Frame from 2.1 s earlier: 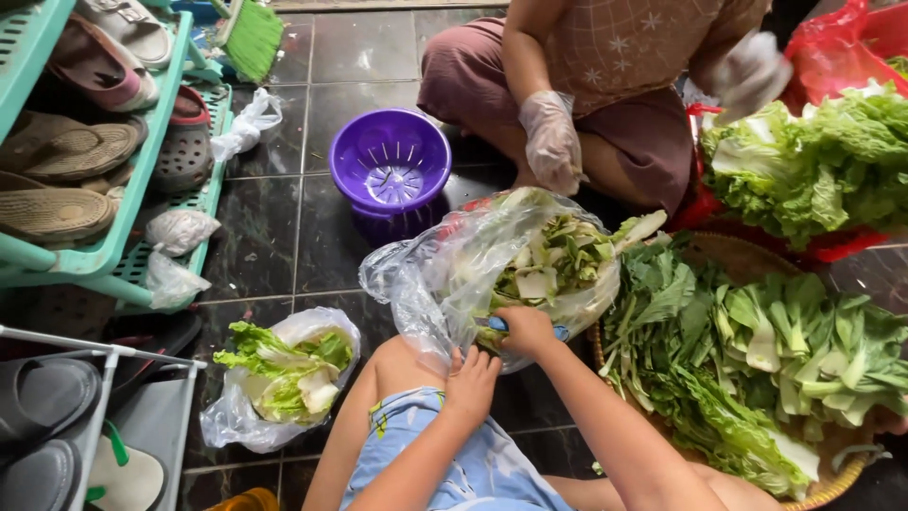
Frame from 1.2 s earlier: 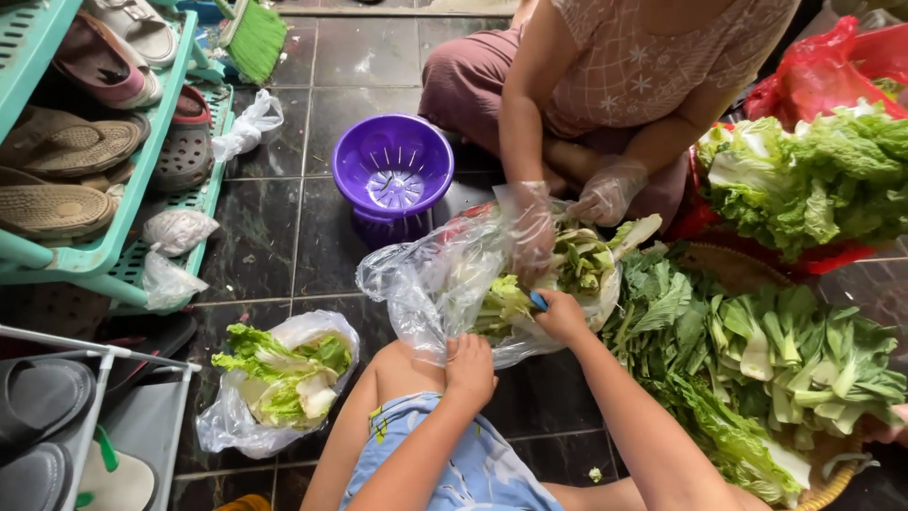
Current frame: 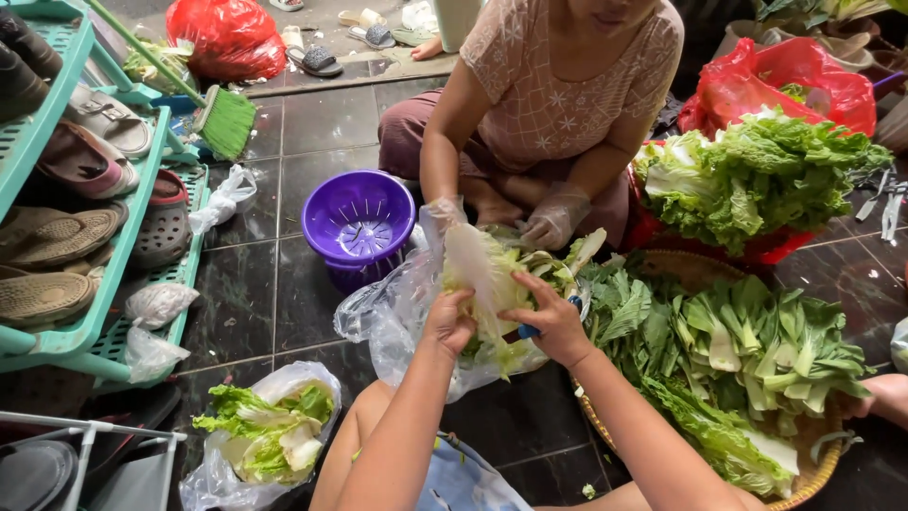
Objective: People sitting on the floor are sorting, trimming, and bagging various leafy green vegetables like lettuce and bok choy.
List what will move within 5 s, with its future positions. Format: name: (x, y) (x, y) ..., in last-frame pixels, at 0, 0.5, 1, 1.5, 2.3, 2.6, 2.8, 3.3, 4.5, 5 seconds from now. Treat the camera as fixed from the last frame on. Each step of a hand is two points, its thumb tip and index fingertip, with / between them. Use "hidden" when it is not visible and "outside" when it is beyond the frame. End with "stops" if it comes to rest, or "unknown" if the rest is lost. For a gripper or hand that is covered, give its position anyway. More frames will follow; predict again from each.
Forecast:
blue-handled knife: (539, 325) (544, 303) (508, 312) (505, 308) (496, 292) (532, 308) (552, 316) (825, 438) (659, 399) (680, 409)
large pale napa cabbage leaf: (482, 291) (463, 289) (488, 330) (491, 326) (483, 336) (485, 338) (515, 332) (724, 377) (729, 428) (729, 428)
left hand: (477, 286)/(468, 274) (450, 266)/(442, 262) (492, 293)/(495, 296) (487, 303)/(495, 285) (474, 321)/(480, 300) (483, 319)/(489, 307) (523, 325)/(517, 301) (444, 412)/(435, 392) (513, 430)/(527, 393) (531, 405)/(544, 380)
right hand: (530, 314)/(502, 316) (537, 306)/(529, 286) (499, 311)/(501, 270) (503, 312)/(508, 275) (493, 294)/(494, 297) (503, 308)/(539, 286) (520, 331)/(524, 306) (809, 397)/(825, 402) (656, 399)/(649, 377) (677, 398)/(677, 393)

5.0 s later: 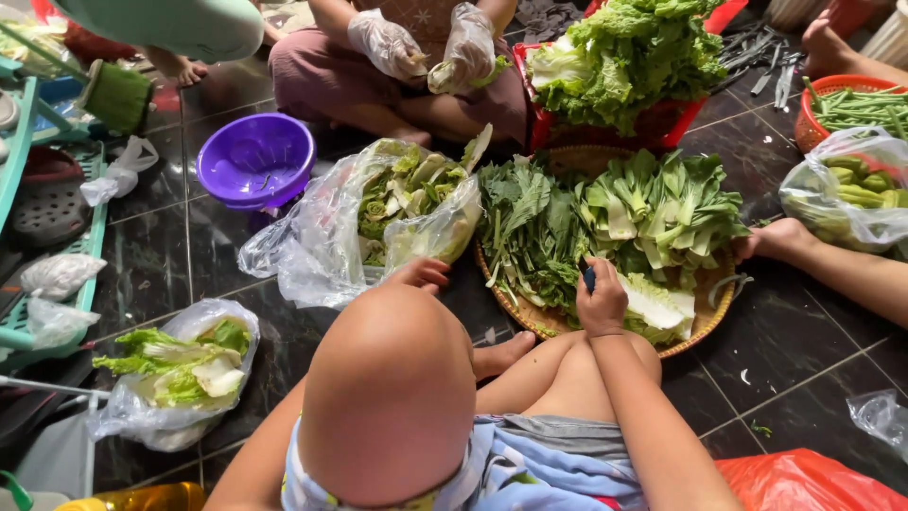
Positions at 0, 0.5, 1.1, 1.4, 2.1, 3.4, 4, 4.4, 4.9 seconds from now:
blue-handled knife: (589, 278) (585, 265) (450, 238) (469, 260) (468, 287) (504, 290) (501, 246) (488, 234) (485, 262)
large clear plastic bag of vegetable scraps: (369, 223) (369, 223) (369, 223) (369, 223) (370, 230) (385, 244) (378, 235) stops
small bok choy: hidden hidden hidden hidden hidden hidden (408, 247) (400, 250) (387, 253)
left hand: (433, 292)/(444, 267) (152, 280)/(132, 274) (443, 344)/(448, 326) (448, 313)/(443, 296) (388, 265)/(388, 290) (456, 301)/(443, 273) (407, 244)/(392, 231) (358, 213)/(373, 200) (389, 257)/(402, 227)
right hand: (585, 269)/(584, 263) (572, 251)/(564, 250) (448, 246)/(429, 235) (452, 272)/(426, 234) (453, 290)/(448, 280) (486, 284)/(486, 272) (472, 269)/(504, 252) (473, 226)/(484, 232) (462, 265)/(473, 264)

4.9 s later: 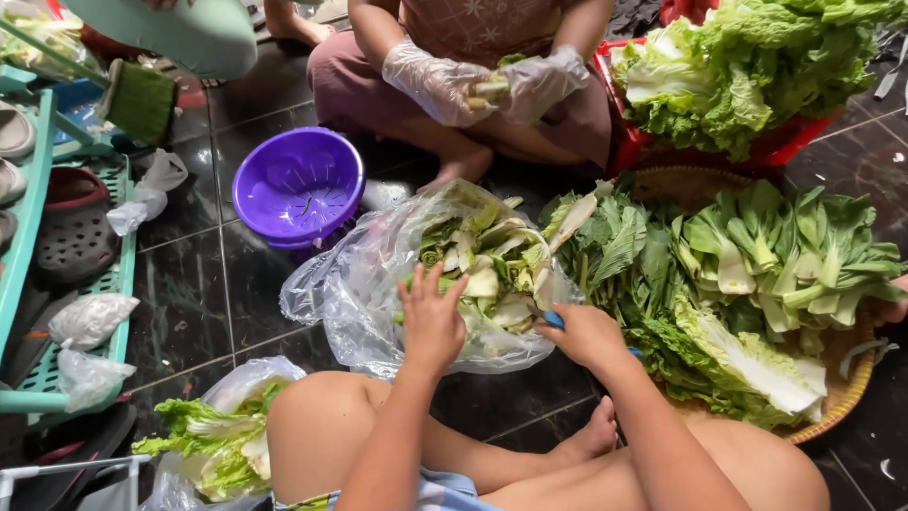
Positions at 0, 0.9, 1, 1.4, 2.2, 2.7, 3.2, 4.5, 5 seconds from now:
blue-handled knife: (567, 325) (581, 286) (592, 276) (524, 251) (537, 310) (527, 289) (549, 241) (507, 344) (519, 294)
small bok choy: (443, 295) (461, 306) (461, 306) (461, 306) (461, 306) (461, 306) (461, 306) hidden hidden
spotted napa cabbage leaf: hidden (551, 281) (553, 268) (457, 246) (414, 294) (414, 294) (414, 294) hidden hidden
white-stemmed napa cabbage leaf: hidden hidden hidden hidden hidden hidden (504, 284) (434, 326) (369, 323)
left hand: (454, 313)/(468, 278) (530, 339)/(521, 315) (528, 345)/(511, 309) (511, 381)/(491, 355) (390, 308)/(380, 292) (480, 359)/(474, 351) (478, 350)/(480, 341) (481, 338)/(479, 345) (414, 322)/(418, 326)
right hand: (541, 329)/(551, 324) (541, 287)/(550, 289) (547, 274)/(557, 277) (482, 253)/(500, 256) (524, 307)/(514, 296) (518, 299)/(525, 287) (539, 247)/(542, 236) (501, 332)/(508, 309) (501, 317)/(506, 298)

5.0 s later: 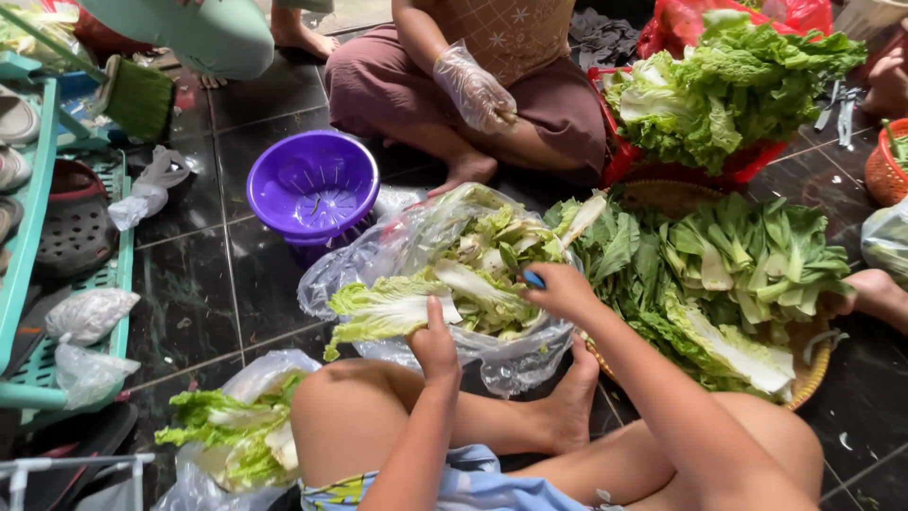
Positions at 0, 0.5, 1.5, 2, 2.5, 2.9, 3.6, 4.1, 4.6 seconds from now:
blue-handled knife: (535, 280) (460, 256) (542, 304) (529, 306) (516, 314) (514, 296) (528, 294) (528, 291) (740, 272)
white-stemmed napa cabbage leaf: (390, 309) (383, 322) (452, 284) (453, 284) (424, 272) (445, 285) (451, 296) (458, 293) (657, 263)
left hand: (435, 308)/(435, 314) (429, 324)/(415, 322) (496, 278)/(484, 281) (482, 285)/(481, 285) (460, 263)/(463, 301) (471, 274)/(466, 281) (487, 321)/(477, 312) (503, 332)/(501, 322) (486, 320)/(487, 299)
right hand: (519, 300)/(522, 284) (454, 265)/(454, 250) (518, 282)/(524, 269) (500, 293)/(510, 291) (503, 290)/(492, 272) (500, 295)/(493, 270) (509, 289)/(521, 267) (504, 293)/(506, 296) (743, 294)/(706, 253)

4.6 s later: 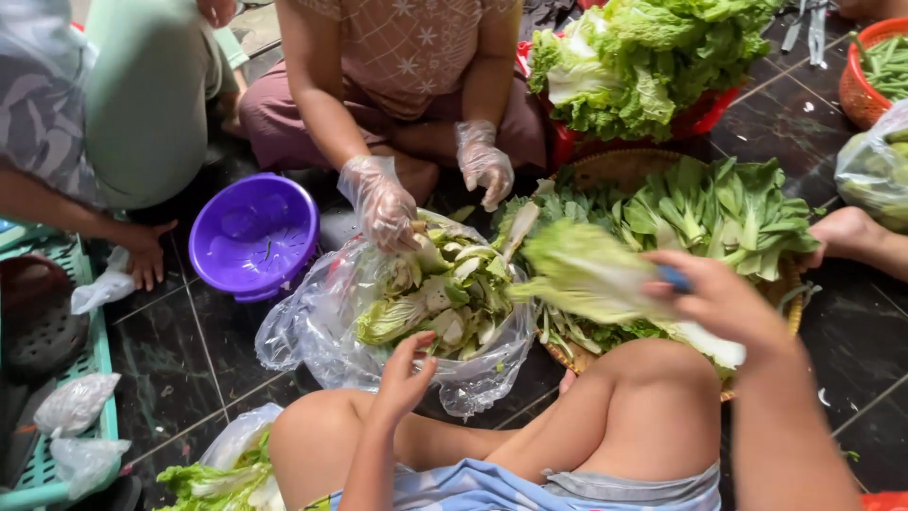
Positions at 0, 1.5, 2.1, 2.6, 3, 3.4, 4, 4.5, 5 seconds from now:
blue-handled knife: (674, 280) (451, 293) (462, 272) (464, 240) (478, 237) (485, 238) (487, 267) (483, 287) (474, 284)
large clear plastic bag of vegetable scraps: (409, 309) (407, 293) (396, 291) (400, 310) (399, 314) (395, 311) stops
white-stemmed napa cabbage leaf: (593, 277) (692, 313) stops
frilly green napa cabbage leaf: hidden hidden hidden (442, 284) (446, 278) (444, 277) (417, 298) (414, 309) (379, 326)
left hand: (433, 359)/(434, 334) (359, 295)/(363, 281) (365, 286)/(363, 260) (446, 349)/(455, 344) (452, 365)/(458, 351) (455, 356)/(452, 334) (441, 320)/(446, 312) (433, 307)/(437, 316) (392, 318)/(381, 336)
right hand: (679, 304)/(639, 261) (432, 305)/(423, 290) (445, 292)/(445, 289) (453, 246)/(440, 251) (468, 240)/(438, 238) (483, 245)/(448, 231) (473, 289)/(469, 267) (454, 296)/(460, 289) (456, 303)/(461, 281)

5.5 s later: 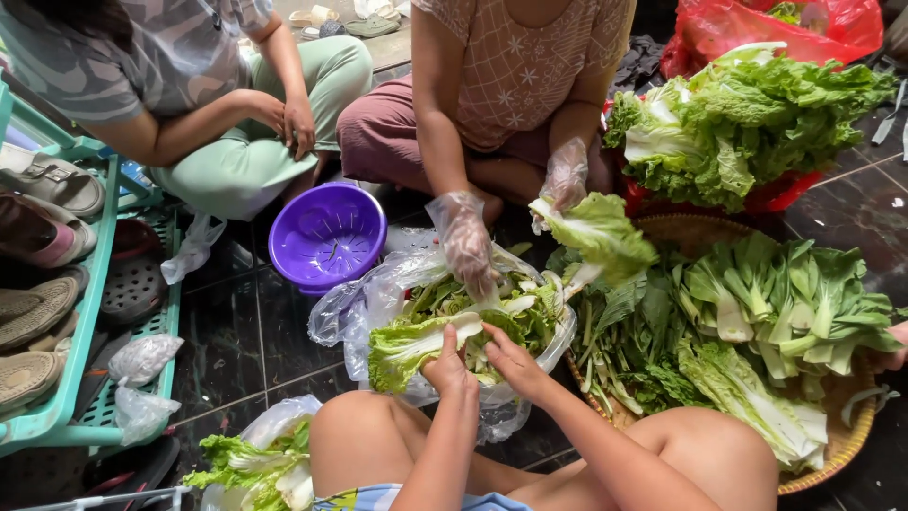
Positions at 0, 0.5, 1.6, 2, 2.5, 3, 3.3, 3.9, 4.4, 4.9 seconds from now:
blue-handled knife: hidden hidden (492, 291) (485, 291) (504, 335) (500, 341) (497, 344) (492, 351) (504, 328) (531, 330)
frilly green napa cabbage leaf: (423, 348) (433, 358) (415, 357) (417, 360) (439, 344) (428, 340) (429, 340) (445, 340) (427, 340) (477, 330)
left hand: (450, 326)/(436, 349) (477, 346)/(471, 362) (453, 371)/(460, 366) (460, 370)/(466, 373) (477, 340)/(477, 343) (463, 339)/(448, 341) (469, 344)/(452, 345) (494, 375)/(478, 358) (455, 344)/(442, 360) (547, 379)/(497, 339)
right hand: (489, 342)/(478, 322) (488, 337)/(476, 324) (479, 292)/(468, 272) (462, 291)/(456, 287) (486, 327)/(488, 305) (484, 342)/(475, 322) (485, 335)/(475, 321) (467, 361)/(465, 345) (481, 345)/(483, 322) (500, 341)/(504, 331)

